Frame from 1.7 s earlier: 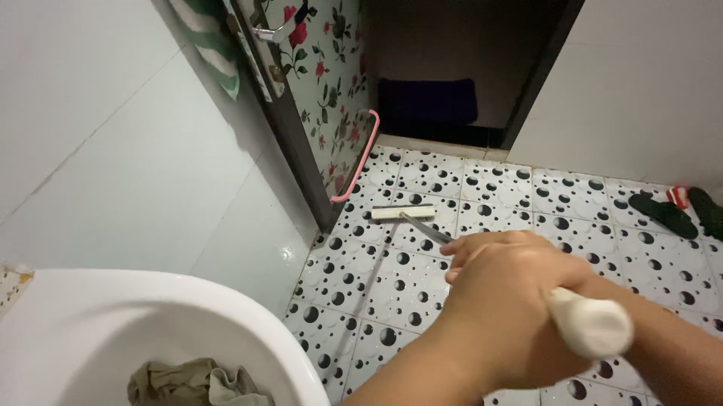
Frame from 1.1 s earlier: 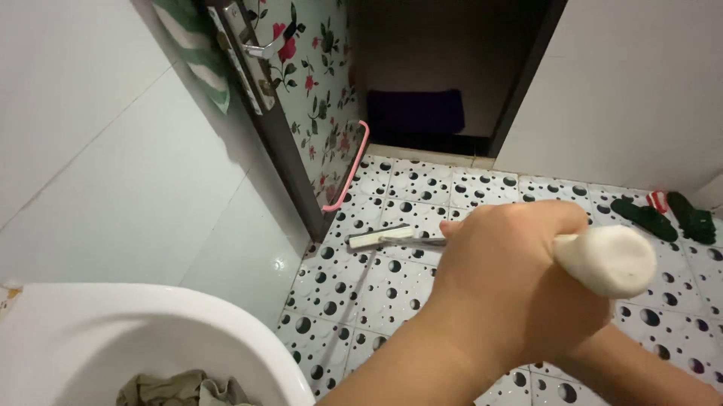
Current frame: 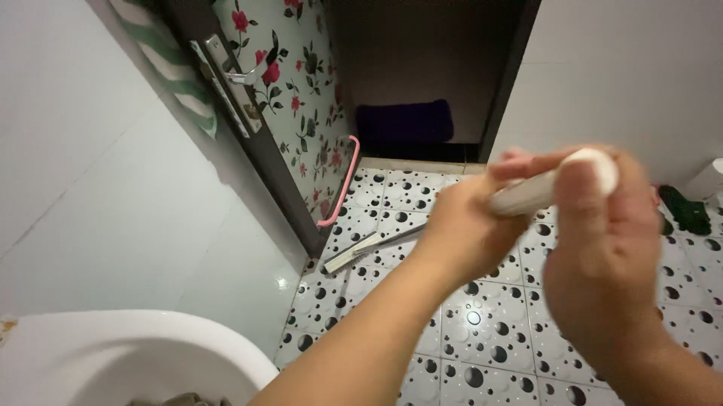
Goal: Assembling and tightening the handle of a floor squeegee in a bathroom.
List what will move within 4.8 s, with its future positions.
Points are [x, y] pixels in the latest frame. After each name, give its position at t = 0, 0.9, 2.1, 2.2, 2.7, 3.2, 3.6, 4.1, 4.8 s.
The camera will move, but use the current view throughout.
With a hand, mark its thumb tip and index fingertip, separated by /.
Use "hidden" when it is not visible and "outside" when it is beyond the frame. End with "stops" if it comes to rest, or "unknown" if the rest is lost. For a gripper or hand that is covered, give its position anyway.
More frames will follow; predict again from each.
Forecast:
long-handled white floor squeegee: [407, 233] [409, 149] [376, 130] [388, 133] [425, 174] [387, 197] [396, 203] [426, 208] [421, 197]
left hand: [532, 205]/[528, 202] [464, 145]/[467, 138] [418, 158]/[408, 162] [442, 148]/[430, 161] [498, 164]/[492, 177] [460, 216]/[449, 216] [470, 204]/[454, 213] [507, 208]/[496, 214] [485, 215]/[480, 214]
right hand: [584, 164]/[541, 169] [523, 87]/[488, 113] [407, 139]/[406, 153] [438, 123]/[431, 142] [599, 55]/[570, 120] [463, 181]/[472, 196] [549, 121]/[542, 145] [556, 136]/[566, 140] [552, 154]/[570, 182]

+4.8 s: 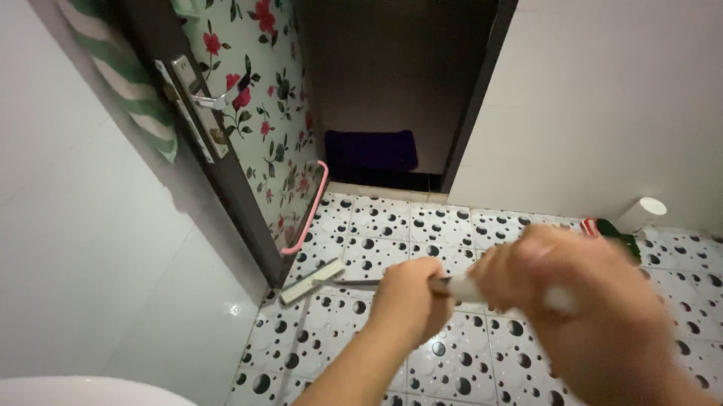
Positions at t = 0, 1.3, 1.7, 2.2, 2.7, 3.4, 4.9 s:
long-handled white floor squeegee: [367, 284] [337, 285] [363, 297] [337, 279] [384, 301] [410, 304] [394, 295]
left hand: [442, 295]/[437, 295] [414, 287]/[397, 299] [458, 271]/[447, 286] [401, 304]/[387, 307] [466, 297]/[465, 309] [522, 283]/[500, 292] [459, 318]/[456, 316]
right hand: [507, 273]/[528, 309] [483, 277]/[474, 317] [563, 208]/[568, 248] [422, 331]/[436, 355] [618, 225]/[565, 265] [715, 151]/[642, 204] [562, 306]/[549, 340]

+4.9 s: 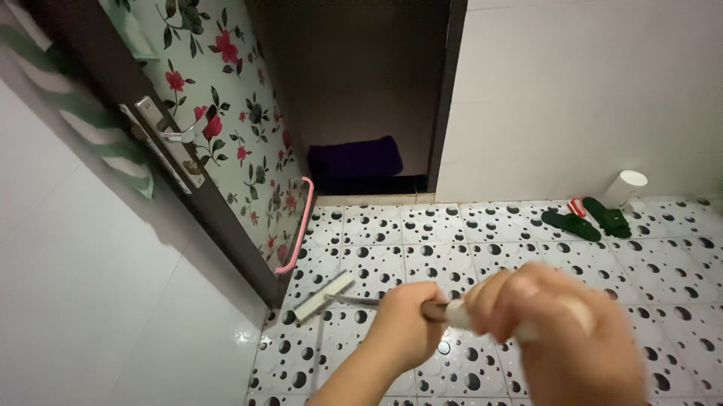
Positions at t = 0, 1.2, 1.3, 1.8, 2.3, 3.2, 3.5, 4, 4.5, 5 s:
long-handled white floor squeegee: [367, 302] [360, 288] [361, 286] [362, 280] [361, 280] [354, 287] [365, 287] [348, 282] [374, 282] [375, 253]
left hand: [438, 316]/[435, 314] [474, 262]/[475, 268] [466, 282]/[468, 288] [459, 289]/[452, 293] [462, 306]/[457, 305] [436, 316]/[422, 312] [475, 281]/[467, 284] [421, 326]/[414, 305] [477, 289]/[484, 288] [430, 300]/[425, 280]
right hand: [521, 301]/[512, 336] [500, 206]/[470, 241] [485, 255]/[460, 274] [469, 254]/[452, 294] [472, 282]/[463, 315] [447, 307]/[444, 336] [503, 239]/[491, 277] [421, 324]/[418, 342] [447, 299]/[464, 318] [415, 286]/[419, 302]

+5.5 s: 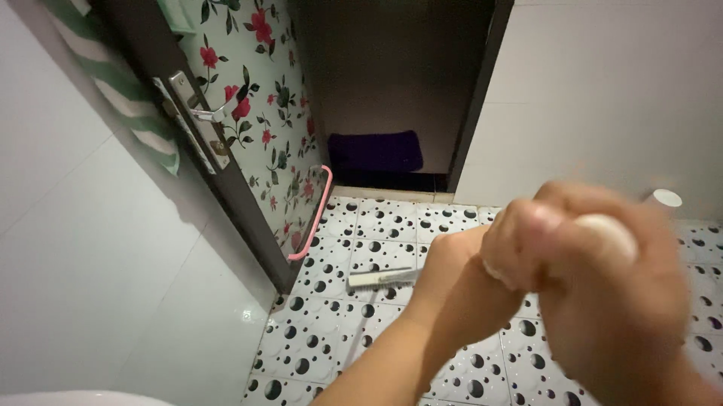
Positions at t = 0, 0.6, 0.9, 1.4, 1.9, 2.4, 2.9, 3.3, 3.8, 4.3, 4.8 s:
long-handled white floor squeegee: [407, 276] [399, 268] [399, 277] [378, 269] [373, 265] [419, 268] [392, 270] [434, 273] [383, 280] [419, 299] [356, 304]
left hand: [532, 259]/[521, 273] [511, 276]/[503, 282] [522, 269]/[509, 267] [475, 282]/[479, 282] [462, 280]/[464, 273] [560, 221]/[551, 231] [460, 289]/[464, 293] [532, 248]/[531, 263] [452, 300]/[454, 297] [526, 272]/[511, 274] [426, 304]/[416, 298]
right hand: [544, 219]/[549, 274] [475, 277]/[479, 307] [520, 250]/[518, 289] [442, 286]/[441, 309] [431, 273]/[433, 294] [551, 187]/[566, 199] [523, 264]/[501, 276] [657, 179]/[622, 187] [486, 272]/[472, 284] [690, 112]/[667, 173] [536, 231]/[537, 251]

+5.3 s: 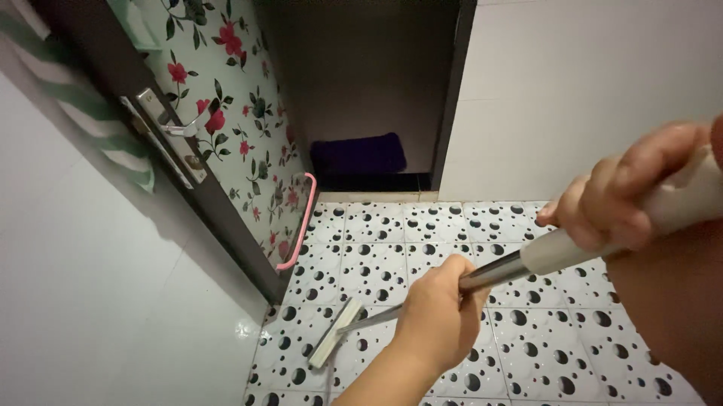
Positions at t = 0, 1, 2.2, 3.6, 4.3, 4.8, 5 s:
long-handled white floor squeegee: [389, 315] [364, 310] [376, 265] [476, 244] [555, 191] [641, 265] [665, 283]
left hand: [486, 285]/[471, 286] [478, 288]/[453, 290] [456, 266]/[458, 255] [534, 242]/[518, 238] [569, 217]/[571, 212] [662, 299]/[645, 285] [693, 301]/[675, 295]
right hand: [694, 159]/[619, 186] [570, 152]/[560, 225] [448, 233]/[449, 259] [614, 160]/[612, 209] outside outside outside

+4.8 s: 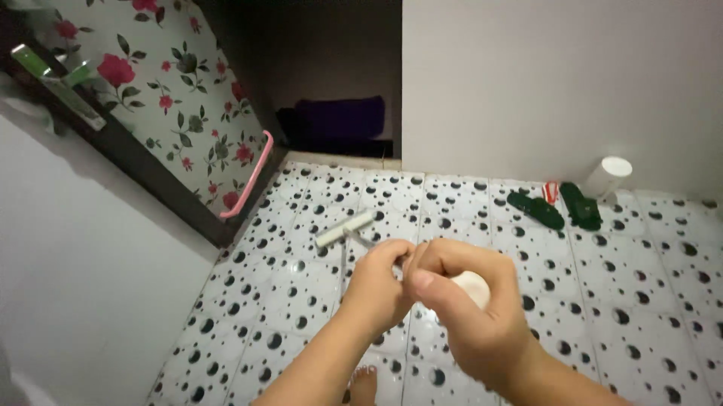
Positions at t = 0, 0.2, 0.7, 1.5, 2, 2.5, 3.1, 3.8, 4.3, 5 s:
long-handled white floor squeegee: [365, 241] [376, 261] [358, 309] [299, 327] [293, 347] [277, 361] [273, 328] [272, 323] [260, 349] [260, 359]
left hand: [425, 279]/[420, 264] [445, 284]/[439, 276] [437, 316]/[446, 327] [379, 350]/[389, 362] [415, 367]/[414, 366] [424, 369]/[420, 366] [370, 345]/[364, 358] [363, 343]/[357, 352] [385, 334]/[380, 339] [392, 331]/[391, 335]
right hand: [424, 279]/[431, 302] [439, 303]/[438, 320] [387, 379]/[388, 396] outside outside outside outside outside [350, 398]/outside [419, 364]/[406, 390]

